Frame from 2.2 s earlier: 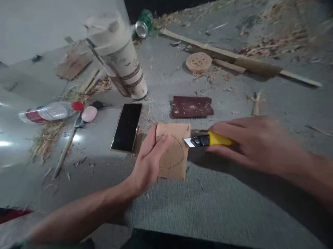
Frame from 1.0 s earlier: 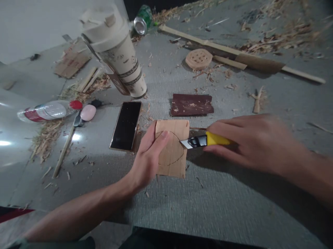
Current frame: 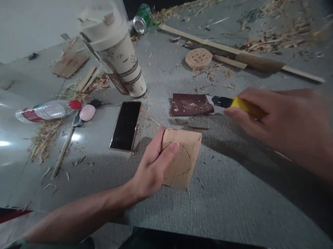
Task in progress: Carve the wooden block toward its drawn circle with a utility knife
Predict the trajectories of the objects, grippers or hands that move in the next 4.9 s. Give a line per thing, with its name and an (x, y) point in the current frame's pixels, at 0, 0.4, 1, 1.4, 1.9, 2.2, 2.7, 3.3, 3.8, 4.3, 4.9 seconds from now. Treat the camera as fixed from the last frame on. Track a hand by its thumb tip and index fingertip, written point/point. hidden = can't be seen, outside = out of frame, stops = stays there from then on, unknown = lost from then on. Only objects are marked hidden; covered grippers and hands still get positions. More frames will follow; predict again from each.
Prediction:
wooden block with drawn circle: (180, 158) (175, 153) (174, 152) (174, 152) (174, 152) (174, 154) (173, 152) (170, 147) (175, 156) (170, 149) (171, 149)
yellow and black utility knife: (238, 105) (220, 124) (220, 124) (223, 122) (211, 151) (220, 132) (213, 141) (215, 130) (256, 92) (213, 136) (221, 132)
left hand: (178, 139)/(179, 146) (173, 132)/(176, 138) (172, 132)/(176, 136) (172, 132)/(175, 137) (176, 134)/(174, 137) (176, 135)/(175, 138) (173, 133)/(173, 134) (170, 129)/(171, 126) (175, 138)/(173, 141) (169, 130)/(170, 128) (172, 134)/(172, 131)
right hand: (224, 112)/(245, 115) (213, 132)/(219, 128) (215, 131)/(219, 129) (217, 129)/(223, 128) (207, 162)/(219, 154) (213, 140)/(223, 136) (208, 151)/(220, 145) (204, 137)/(219, 132) (236, 94)/(259, 103) (206, 145)/(215, 139) (216, 127)/(227, 130)

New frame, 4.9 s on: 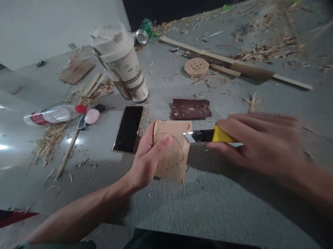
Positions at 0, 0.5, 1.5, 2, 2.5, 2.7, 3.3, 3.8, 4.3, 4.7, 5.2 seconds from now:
yellow and black utility knife: (217, 135) (217, 131) (253, 98) (213, 135) (212, 134) (215, 132) (213, 135) (216, 132) (212, 136) (212, 135) (215, 134)
left hand: (172, 137)/(172, 134) (173, 133)/(172, 131) (169, 136)/(169, 135) (167, 133)/(167, 127) (168, 133)/(170, 129) (168, 136)/(170, 133) (168, 134)/(168, 129) (168, 136)/(170, 132) (168, 134)/(169, 131) stops
right hand: (213, 130)/(223, 133) (208, 138)/(217, 135) (239, 97)/(261, 112) (206, 142)/(216, 138) (204, 141)/(215, 139) (205, 138)/(215, 136) (203, 144)/(215, 140) (206, 138)/(217, 136) (205, 143)/(216, 139) (204, 142)/(216, 140) (203, 140)/(217, 139)

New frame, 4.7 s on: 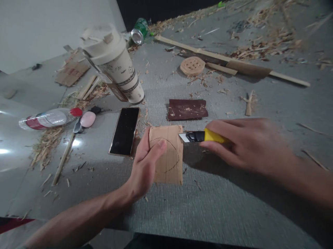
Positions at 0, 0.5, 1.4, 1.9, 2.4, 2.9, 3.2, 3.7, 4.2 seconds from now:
wooden block with drawn circle: (166, 154) (167, 154) (168, 155) (166, 153) (167, 157) (164, 152) (179, 169) (165, 152) (180, 167)
yellow and black utility knife: (209, 136) (212, 135) (240, 106) (211, 136) (217, 136) (215, 133) (253, 88) (212, 134) (223, 119)
left hand: (164, 137)/(165, 133) (165, 137)/(166, 131) (166, 141)/(167, 141) (164, 136)/(164, 132) (165, 140)/(168, 135) (167, 143)/(165, 141) (183, 158)/(178, 159) (164, 134)/(166, 130) (186, 167)/(181, 158)
right hand: (201, 143)/(214, 141) (200, 142)/(215, 140) (225, 108)/(247, 121) (205, 142)/(212, 139) (205, 142)/(218, 139) (206, 133)/(221, 133) (237, 89)/(263, 102) (204, 141)/(212, 137) (215, 119)/(228, 124)

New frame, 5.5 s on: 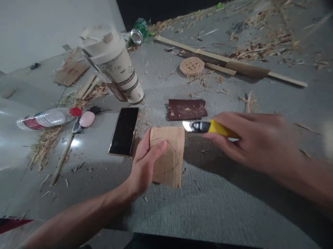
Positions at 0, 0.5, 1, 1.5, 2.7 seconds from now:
wooden block with drawn circle: (167, 156) (168, 156) (209, 211) (159, 145) (165, 142)
yellow and black utility knife: (214, 128) (209, 138) (245, 92) (206, 146) (199, 157)
left hand: (165, 139)/(168, 138) (164, 137)/(167, 135) (207, 205)/(195, 191) (155, 128)/(159, 125) (168, 133)/(165, 133)
right hand: (206, 131)/(221, 131) (202, 145)/(211, 141) (231, 97)/(250, 109) (199, 156)/(209, 148) (192, 166)/(201, 158)

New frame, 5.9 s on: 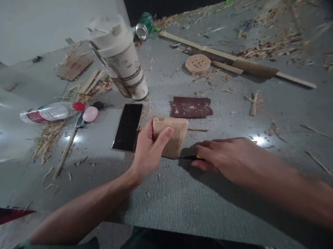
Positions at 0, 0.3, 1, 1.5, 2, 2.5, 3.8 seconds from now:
wooden block with drawn circle: (170, 138) (170, 138) (166, 137) (164, 139) (165, 139) (165, 139) (157, 145)
left hand: (173, 124)/(170, 125) (172, 125)/(169, 127) (175, 132)/(162, 127) (149, 116)/(161, 121) (150, 114)/(162, 121) (148, 113)/(163, 120) (141, 115)/(162, 115)
right hand: (193, 161)/(201, 159) (193, 159)/(193, 156) (193, 169)/(198, 160) (193, 165)/(205, 160) (193, 164)/(205, 158) (194, 163)/(205, 158) (195, 161)/(198, 155)

